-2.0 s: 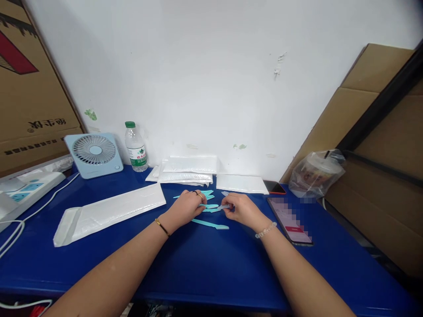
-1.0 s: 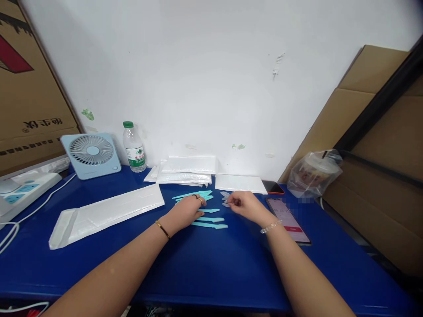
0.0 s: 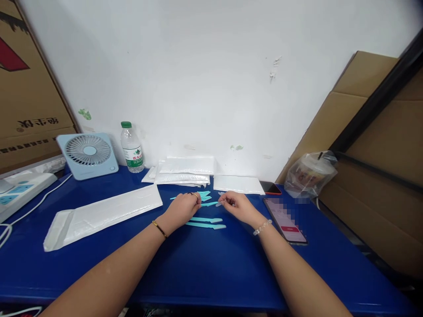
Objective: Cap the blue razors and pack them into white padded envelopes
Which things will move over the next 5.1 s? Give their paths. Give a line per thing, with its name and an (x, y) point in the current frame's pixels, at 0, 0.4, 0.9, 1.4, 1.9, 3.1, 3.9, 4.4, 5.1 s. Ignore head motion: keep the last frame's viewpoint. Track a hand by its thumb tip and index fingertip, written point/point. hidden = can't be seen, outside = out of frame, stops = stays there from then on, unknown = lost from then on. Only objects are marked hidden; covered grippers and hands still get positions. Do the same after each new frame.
blue razor: (207, 204) (207, 207) (202, 214) (202, 214) (202, 214) hidden hidden hidden hidden
left hand: (199, 204)/(198, 207) (202, 208)/(201, 210) (193, 201)/(194, 197) (195, 196)/(194, 200) (198, 196)/(196, 201) (195, 198)/(195, 202) (199, 198)/(200, 196) (200, 197)/(201, 195) (194, 203)/(196, 200)
right hand: (223, 202)/(220, 203) (219, 205)/(216, 206) (236, 199)/(233, 199) (229, 199)/(228, 201) (226, 197)/(225, 199) (228, 199)/(228, 202) (224, 197)/(223, 194) (222, 196)/(220, 196) (235, 197)/(231, 195)

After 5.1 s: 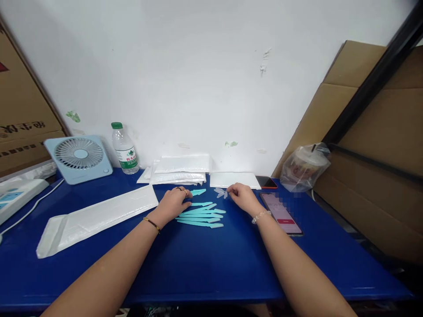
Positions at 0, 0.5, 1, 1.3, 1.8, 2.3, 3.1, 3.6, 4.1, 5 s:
blue razor: (200, 203) (199, 202) (200, 193) (201, 195) (202, 197) hidden hidden hidden hidden hidden
blue razor: hidden hidden hidden hidden hidden hidden hidden (192, 193) (193, 192) (200, 192)
left hand: (191, 202)/(192, 199) (190, 203)/(189, 206) (194, 193)/(193, 201) (196, 195)/(192, 206) (196, 196)/(192, 208) (194, 198)/(194, 201) (194, 201)/(194, 204) (188, 194)/(188, 191) (184, 193)/(182, 195) (194, 194)/(192, 196)
right hand: (231, 193)/(227, 192) (227, 200)/(231, 202) (225, 191)/(221, 191) (223, 193)/(216, 194) (221, 196)/(213, 196) (224, 194)/(219, 194) (215, 200)/(211, 201) (223, 191)/(219, 191) (225, 197)/(219, 194) (214, 190)/(215, 191)

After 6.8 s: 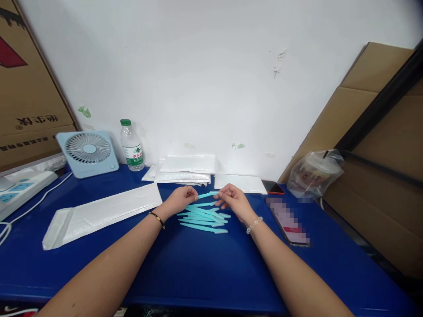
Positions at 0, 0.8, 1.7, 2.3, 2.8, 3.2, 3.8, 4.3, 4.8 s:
white padded envelope: (104, 213) (104, 213) (104, 213) (104, 213) (118, 219) (175, 211) (217, 244) (212, 240) (240, 228)
bunch of blue razors: (204, 218) (210, 217) (224, 220) (265, 250) (261, 243) (268, 244) (279, 245) (293, 237) (325, 221)
left hand: (200, 196)/(197, 199) (206, 224)/(207, 217) (237, 228)/(231, 225) (221, 295)/(222, 250) (120, 216)/(114, 207) (167, 216)/(165, 205) (192, 261)/(158, 193) (215, 248)/(228, 227) (235, 253)/(231, 209)
right hand: (220, 192)/(222, 194) (216, 223)/(212, 216) (220, 201)/(211, 184) (250, 239)/(250, 254) (245, 236)/(245, 241) unknown

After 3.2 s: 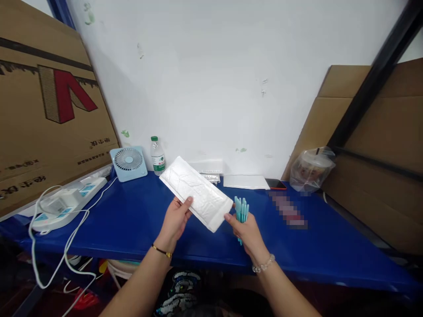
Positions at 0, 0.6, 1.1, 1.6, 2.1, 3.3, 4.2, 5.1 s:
white padded envelope: (196, 194) (226, 209) (223, 215) (242, 202) (219, 200) (201, 157) (200, 165) (200, 165)
white padded envelope: (246, 181) (246, 181) (246, 181) (246, 181) (246, 181) (246, 181) (243, 186) (240, 194)
bunch of blue razors: (264, 215) (272, 215) (280, 207) (286, 184) hidden hidden hidden hidden
left hand: (192, 197)/(189, 192) (211, 219)/(188, 177) (226, 221)/(234, 207) (239, 219)/(235, 191) (226, 203)/(220, 180) (176, 169)/(173, 167) unknown

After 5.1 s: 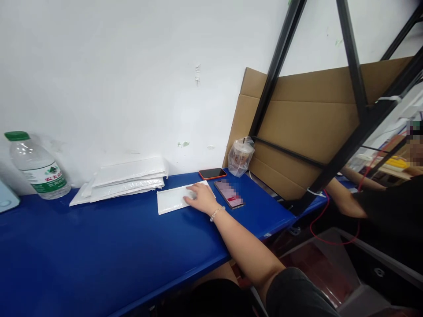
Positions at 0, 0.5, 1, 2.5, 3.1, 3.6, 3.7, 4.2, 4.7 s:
white padded envelope: (185, 197) (178, 199) (175, 202) (139, 180) (86, 238) (71, 243) stops
bunch of blue razors: hidden hidden hidden (189, 197) (177, 209) (180, 219) stops
blue razor: hidden hidden hidden hidden hidden (173, 209) (170, 207) (160, 196) (152, 202)
right hand: (186, 197)/(187, 188) (194, 193)/(198, 175) (191, 187)/(192, 177) (195, 182)/(201, 191) (185, 190)/(193, 200) (180, 196)/(190, 203) (180, 197)/(190, 203) (180, 191)/(181, 193) (188, 190)/(188, 189)

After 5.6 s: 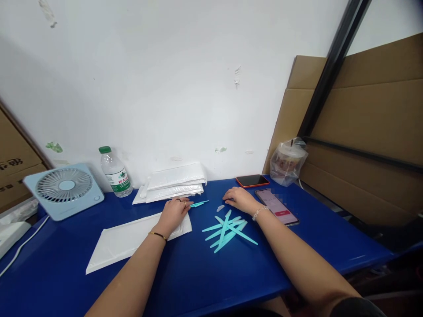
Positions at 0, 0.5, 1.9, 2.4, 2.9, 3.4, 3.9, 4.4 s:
left hand: (190, 205)/(194, 203) (202, 206)/(204, 203) (188, 206)/(192, 204) (202, 206)/(203, 205) (195, 208)/(195, 212) (194, 205)/(195, 198) (209, 214)/(208, 221) (190, 206)/(193, 202)
right hand: (227, 201)/(223, 203) (228, 219)/(225, 216) (229, 205)/(223, 203) (224, 220)/(219, 220) (230, 205)/(228, 207) (234, 220)/(232, 219) (225, 214)/(225, 213) (234, 209)/(233, 206)

